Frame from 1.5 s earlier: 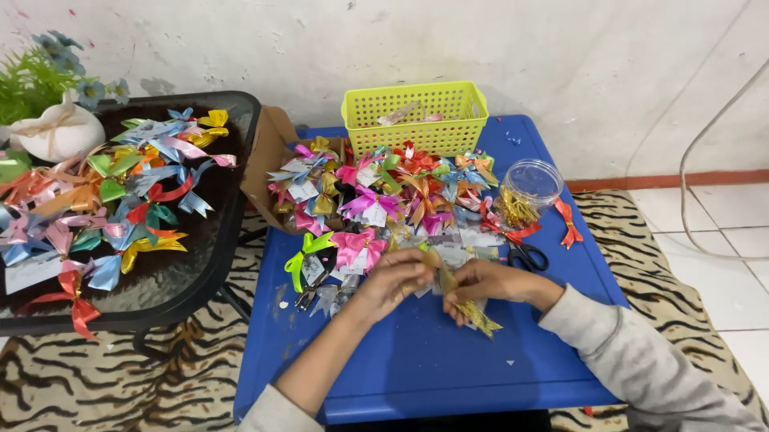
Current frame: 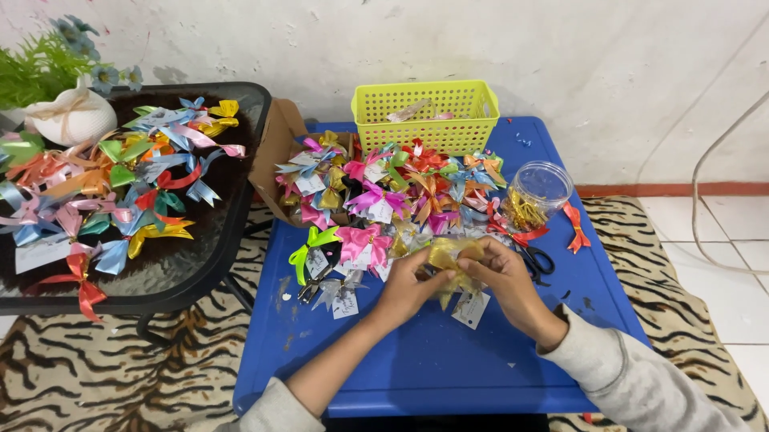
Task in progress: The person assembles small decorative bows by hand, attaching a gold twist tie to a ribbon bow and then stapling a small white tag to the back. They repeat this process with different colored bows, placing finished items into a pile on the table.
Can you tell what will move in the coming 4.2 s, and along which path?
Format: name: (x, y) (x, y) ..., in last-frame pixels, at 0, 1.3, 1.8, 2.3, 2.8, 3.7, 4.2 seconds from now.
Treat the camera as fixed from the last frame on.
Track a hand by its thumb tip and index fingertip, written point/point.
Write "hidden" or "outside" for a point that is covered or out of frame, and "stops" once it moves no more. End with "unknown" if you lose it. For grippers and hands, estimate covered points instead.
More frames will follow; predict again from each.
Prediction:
gold ribbon bow: (454, 262) (458, 268) (453, 279) (455, 276) (451, 274) (445, 281) (446, 278)
left hand: (459, 277)/(453, 263) (455, 278)/(453, 268) (447, 282)/(455, 268) (447, 281)/(452, 269) (442, 273)/(449, 261) (447, 278)/(450, 266) (441, 274)/(450, 267)
right hand: (459, 265)/(462, 261) (487, 237)/(457, 256) (456, 259)/(455, 281) (464, 264)/(465, 281) (464, 264)/(459, 275) (454, 277)/(454, 269) (455, 275)/(455, 269)

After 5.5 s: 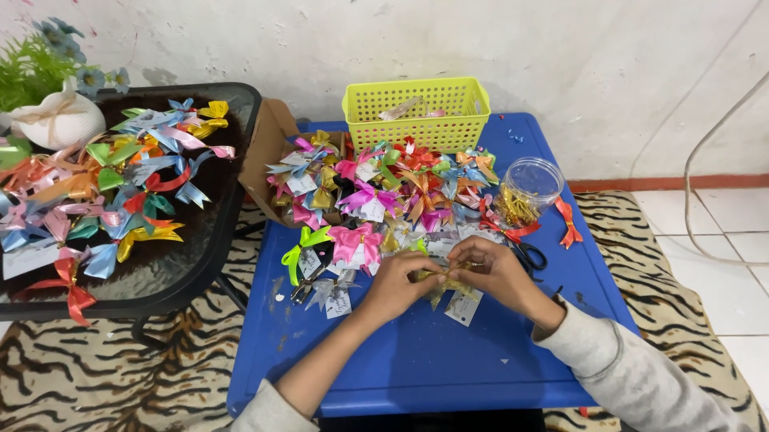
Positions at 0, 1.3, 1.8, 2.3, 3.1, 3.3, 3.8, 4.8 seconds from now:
gold ribbon bow: (445, 278) (437, 268) (437, 266) (433, 256) stops
gold twist tie: hidden hidden hidden (464, 225) (433, 258) stops
left hand: (442, 277)/(445, 273) (430, 268)/(433, 267) (429, 268)/(432, 266) (428, 259)/(431, 258) (428, 256)/(430, 252) (431, 259)/(431, 253) (437, 264)/(434, 256) (431, 262)/(433, 259)
right hand: (451, 276)/(447, 258) (517, 204)/(516, 196) (533, 186)/(526, 187) (472, 230)/(459, 226) (438, 270)/(438, 266) (437, 267)/(437, 262) (440, 266)/(436, 259) (433, 269)/(436, 265)

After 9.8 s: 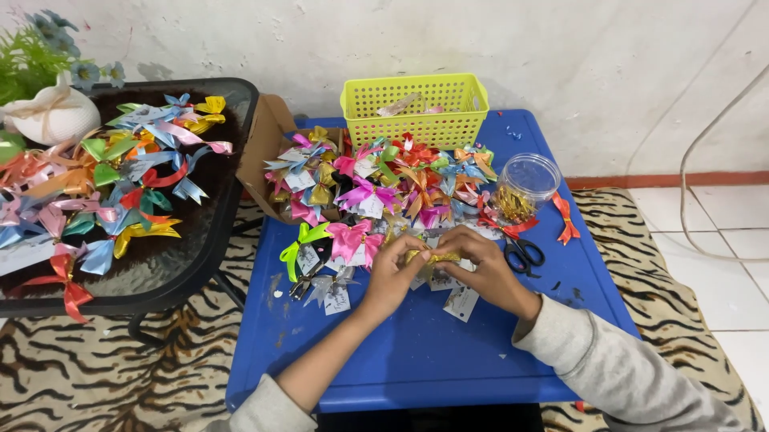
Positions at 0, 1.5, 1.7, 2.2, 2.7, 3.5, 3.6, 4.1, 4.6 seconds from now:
gold ribbon bow: (431, 257) (432, 256) (431, 255) (426, 253) (417, 246) (435, 261) (436, 264) (433, 260) (430, 257)
gold twist tie: (430, 254) (432, 254) (431, 253) (428, 252) (419, 243) (435, 257) (436, 260) (434, 255) (432, 254)
small white printed tag: hidden hidden hidden hidden hidden (458, 214) (456, 224) (443, 244) (438, 245)
white tag with punched hole: (460, 302) (460, 302) (460, 302) (460, 302) (462, 309) (449, 287) stops
left hand: (428, 253)/(428, 252) (434, 257)/(434, 252) (433, 254)/(430, 250) (431, 253)/(427, 246) (420, 241)/(415, 235) (434, 262)/(432, 247) (436, 265)/(431, 252) (432, 258)/(428, 251) (426, 253)/(419, 249)
right hand: (439, 262)/(431, 248) (429, 263)/(433, 250) (433, 260)/(434, 253) (438, 252)/(432, 247) (445, 291)/(443, 271) (466, 224)/(459, 220) (463, 230)/(457, 223) (452, 243)/(445, 237) (444, 249)/(441, 243)

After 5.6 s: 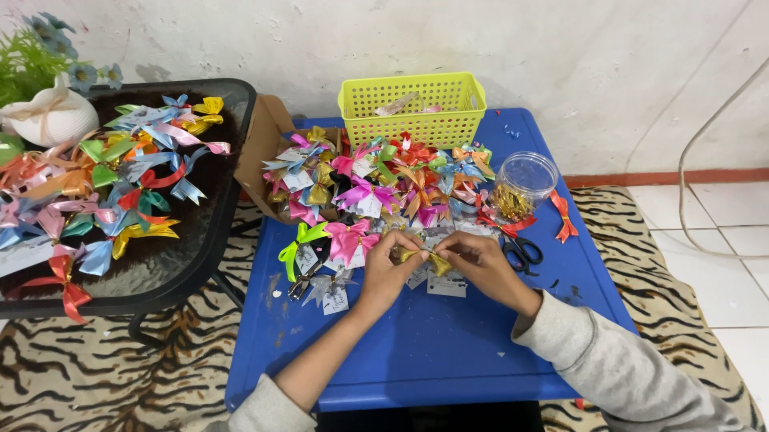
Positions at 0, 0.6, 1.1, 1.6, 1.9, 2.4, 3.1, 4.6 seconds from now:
gold ribbon bow: (428, 258) (428, 260) (429, 263) (427, 262) (430, 260) (419, 272) (396, 257) (413, 310)
small white printed tag: (434, 246) (433, 249) (433, 251) (432, 249) (435, 246) (438, 245) (410, 223) (444, 274)
left hand: (428, 253)/(418, 251) (428, 257)/(419, 254) (430, 261)/(423, 258) (429, 258)/(421, 256) (429, 256)/(421, 255) (423, 261)/(426, 244) (400, 229)/(399, 234) (429, 282)/(424, 283)
right hand: (441, 253)/(434, 252) (436, 256)/(430, 249) (436, 256)/(432, 254) (436, 260)/(433, 253) (445, 246)/(444, 237) (453, 238)/(450, 229) (481, 226)/(478, 217) (313, 279)/(301, 274)

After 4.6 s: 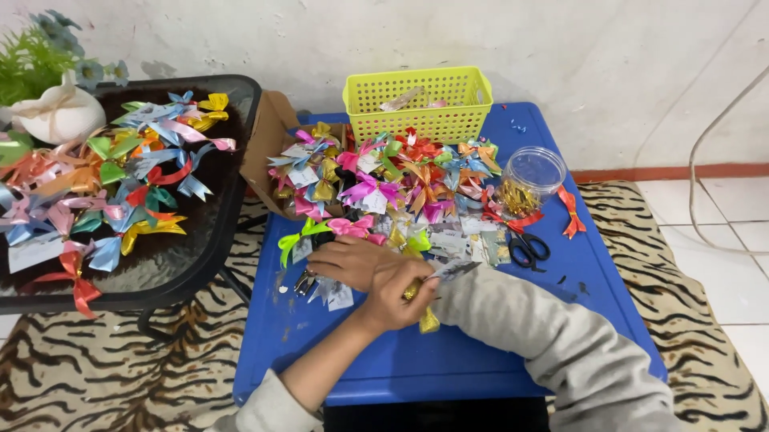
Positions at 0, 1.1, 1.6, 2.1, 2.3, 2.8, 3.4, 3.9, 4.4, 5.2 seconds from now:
gold ribbon bow: (422, 306) (429, 292) (414, 264) (414, 261) (418, 266) (411, 260) (421, 276) (414, 261) (405, 256) (405, 256)
small white printed tag: (454, 270) (450, 251) (423, 220) (423, 220) (432, 226) (426, 224) (438, 235) (427, 241) (416, 233) (416, 232)
metal plier stapler: (306, 282) (408, 188) (457, 224) (455, 226) (457, 224) (471, 208) (479, 209) (450, 236) (457, 226) (453, 231)
pink ribbon bow with tag: (356, 229) (383, 231) (368, 235) stops
left hand: (439, 278)/(433, 278) (436, 258)/(437, 257) (406, 228)/(409, 229) (410, 230)/(412, 234) (417, 235)/(418, 237) (409, 228)/(410, 227) (443, 256)/(435, 246) (422, 234)/(422, 237) (409, 227)/(409, 233) (408, 227)/(407, 236)
right hand: (321, 274)/(309, 268) (414, 200)/(417, 197) (446, 238)/(452, 231) (445, 237)/(446, 205) (450, 237)/(448, 206) (457, 215)/(450, 226) (447, 226)/(450, 226) (418, 253)/(427, 259) (441, 234)/(446, 250) (445, 237)/(450, 238)

